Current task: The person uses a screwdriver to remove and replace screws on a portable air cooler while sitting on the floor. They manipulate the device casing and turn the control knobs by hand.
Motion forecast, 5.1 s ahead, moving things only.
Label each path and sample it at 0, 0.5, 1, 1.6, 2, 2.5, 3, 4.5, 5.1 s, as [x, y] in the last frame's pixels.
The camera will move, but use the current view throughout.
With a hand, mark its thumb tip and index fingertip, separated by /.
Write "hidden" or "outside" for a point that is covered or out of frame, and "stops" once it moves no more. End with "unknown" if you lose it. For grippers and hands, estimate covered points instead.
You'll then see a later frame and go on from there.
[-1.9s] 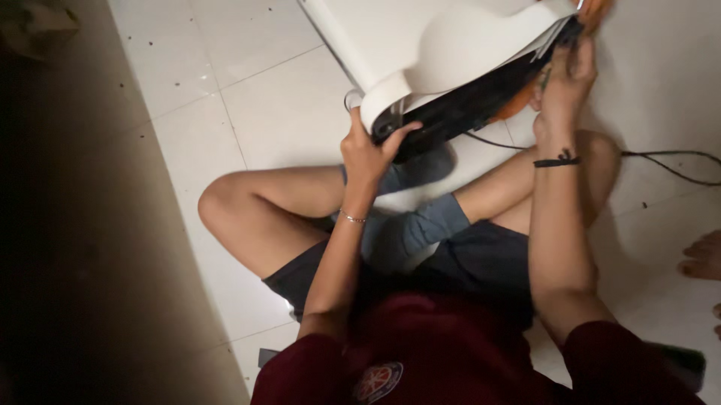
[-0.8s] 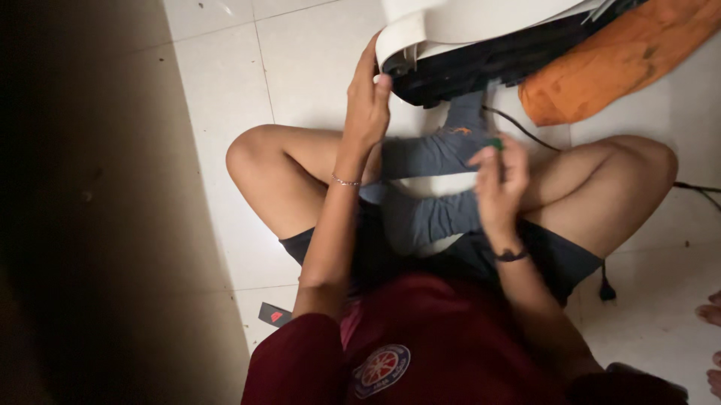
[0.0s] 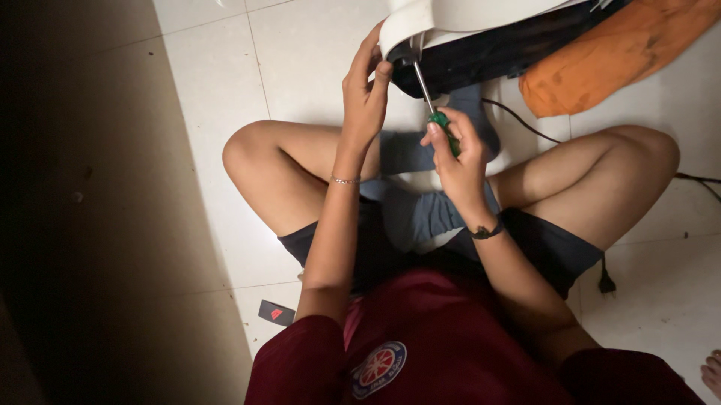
white and black portable air cooler: [490, 25] [488, 25] [488, 27] [487, 30] [486, 31] [489, 22] [489, 29] outside outside
left hand: [390, 63]/[380, 26] [390, 61]/[382, 25] [388, 62]/[380, 26] [391, 59]/[370, 18] [396, 58]/[384, 19] [396, 54]/[383, 15] [395, 55]/[392, 21] [399, 40]/[390, 11] [399, 42]/[391, 15]
right hand: [432, 126]/[433, 113] [431, 127]/[432, 117] [428, 125]/[440, 112] [431, 123]/[442, 111] [433, 114]/[436, 113] [436, 116]/[418, 124] [442, 112]/[432, 140] [434, 133]/[449, 138] [439, 115]/[437, 146]

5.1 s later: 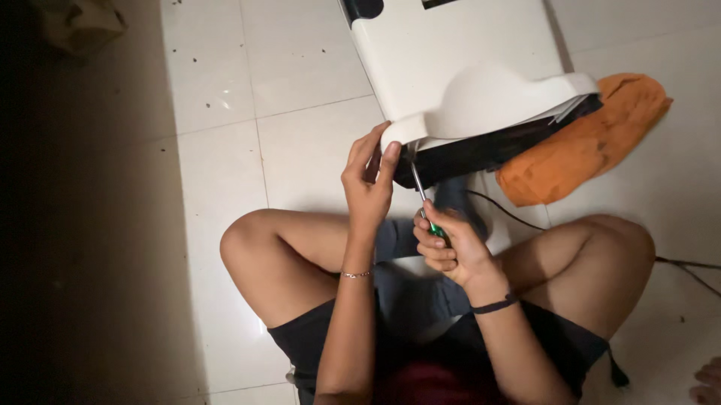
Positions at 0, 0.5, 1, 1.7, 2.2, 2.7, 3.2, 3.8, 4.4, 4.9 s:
white and black portable air cooler: [467, 68] [463, 9] outside [454, 47] [452, 45] [458, 50] [460, 60] [463, 66] stops
left hand: [394, 144]/[387, 124] [392, 145]/[385, 125] [394, 145]/[387, 125] [383, 145]/[377, 125] [380, 144]/[374, 126] [388, 148]/[381, 127] [385, 151]/[377, 125] stops
right hand: [429, 201]/[429, 228] [429, 210]/[423, 233] [438, 196]/[432, 232] [423, 210]/[413, 221] [417, 199]/[414, 228] [421, 204]/[407, 230] [433, 204]/[422, 218] [419, 203]/[411, 230] [422, 204]/[417, 231] [425, 224]/[410, 229]

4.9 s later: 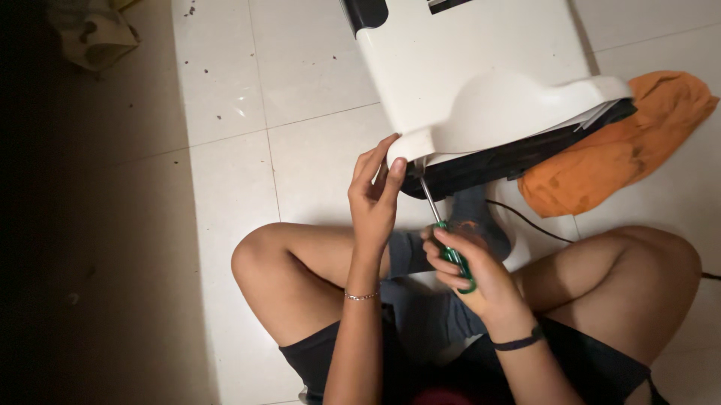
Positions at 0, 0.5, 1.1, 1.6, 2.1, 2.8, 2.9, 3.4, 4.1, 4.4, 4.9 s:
green-handled screwdriver: [444, 233] [429, 219] [431, 225] [438, 233] [426, 222] [436, 220] [435, 220] [436, 213] [432, 215] [431, 208] [436, 221]
white and black portable air cooler: [482, 70] [474, 65] [477, 71] [478, 72] [476, 69] [479, 72] [478, 73] [475, 74] [472, 59] [468, 56] [462, 56]
left hand: [401, 160]/[397, 138] [390, 158]/[384, 138] [389, 159]/[382, 137] [396, 159]/[391, 138] [393, 156]/[387, 133] [398, 155]/[392, 133] [398, 155]/[390, 132] [395, 148]/[385, 126] [394, 148]/[385, 127] [391, 146]/[383, 126] [383, 146]/[372, 121]
right hand: [441, 231]/[425, 237] [430, 220]/[429, 246] [444, 213]/[443, 246] [437, 232]/[424, 241] [431, 216]/[424, 248] [448, 217]/[440, 235] [447, 210]/[440, 230] [428, 219]/[445, 228] [425, 224]/[425, 237] [428, 227]/[444, 223] [443, 216]/[422, 223]

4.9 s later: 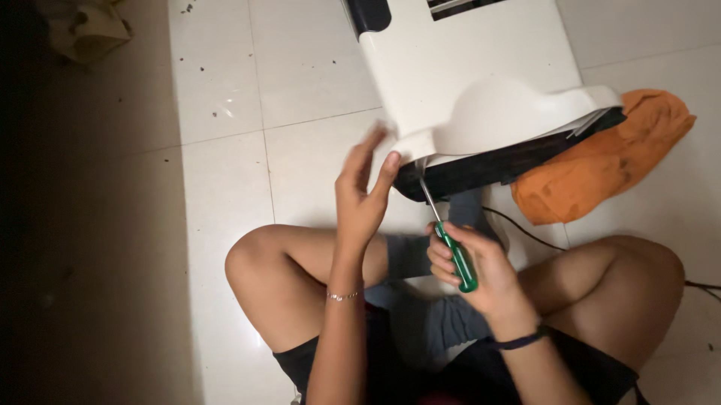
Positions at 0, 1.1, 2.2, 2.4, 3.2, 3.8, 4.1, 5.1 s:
white and black portable air cooler: [475, 71] [481, 73] [488, 67] [483, 64] [481, 56] [475, 62] [481, 66] [479, 67]
left hand: [395, 156]/[383, 131] [409, 172]/[404, 144] [409, 167]/[403, 140] [408, 163]/[401, 137] [408, 151]/[406, 131] [409, 157]/[404, 137] stops
right hand: [450, 227]/[429, 233] [458, 232]/[433, 235] [440, 227]/[432, 241] [428, 230]/[438, 228] [450, 222]/[437, 234] [454, 235]/[442, 245] [435, 238]/[440, 237] [423, 231]/[439, 240]

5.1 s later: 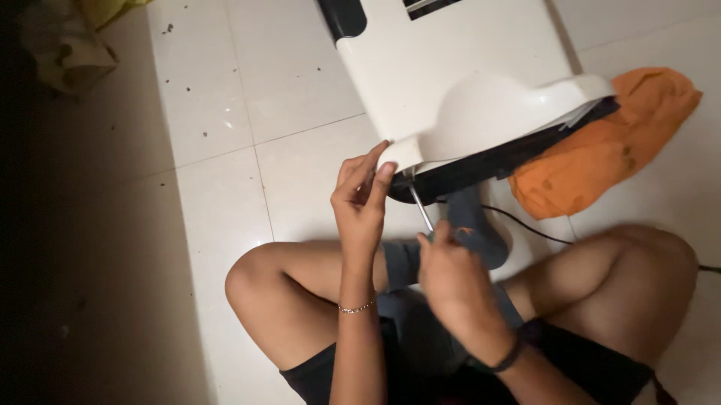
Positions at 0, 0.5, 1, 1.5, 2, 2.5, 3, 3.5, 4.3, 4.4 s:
green-handled screwdriver: [430, 232] [450, 231] [432, 243] [429, 242] [442, 241] [443, 243] [431, 235] [441, 238] [454, 238] [449, 229]
white and black portable air cooler: [458, 69] [456, 66] [455, 65] [451, 65] [451, 62] [457, 63] [444, 62] [446, 61] [445, 44] [444, 41]
right hand: [418, 239]/[435, 246] [465, 227]/[442, 242] [446, 242]/[419, 260] [443, 241]/[418, 259] [440, 236]/[429, 247] [458, 244]/[430, 251] [433, 238]/[438, 234] [455, 237]/[441, 255] [470, 226]/[445, 247] [461, 226]/[450, 245]

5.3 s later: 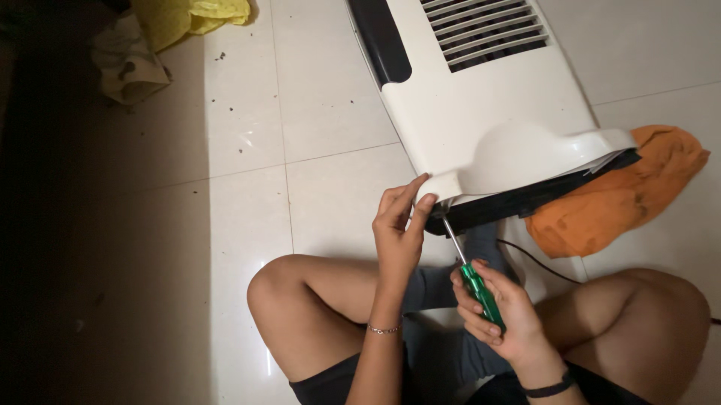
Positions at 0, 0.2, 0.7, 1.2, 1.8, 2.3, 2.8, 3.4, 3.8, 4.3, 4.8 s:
green-handled screwdriver: [467, 269] [468, 268] [468, 268] [464, 262] [461, 267] [467, 267] [449, 261] [471, 264] [459, 257] [458, 263] [466, 267]
right hand: [480, 263]/[460, 284] [480, 264]/[462, 286] [476, 263]/[459, 282] [456, 265]/[469, 271] [468, 263]/[460, 279] [480, 263]/[462, 284] [451, 266]/[456, 274] [474, 255]/[463, 268] [450, 266]/[459, 265] [448, 266]/[451, 274] [475, 266]/[463, 282]

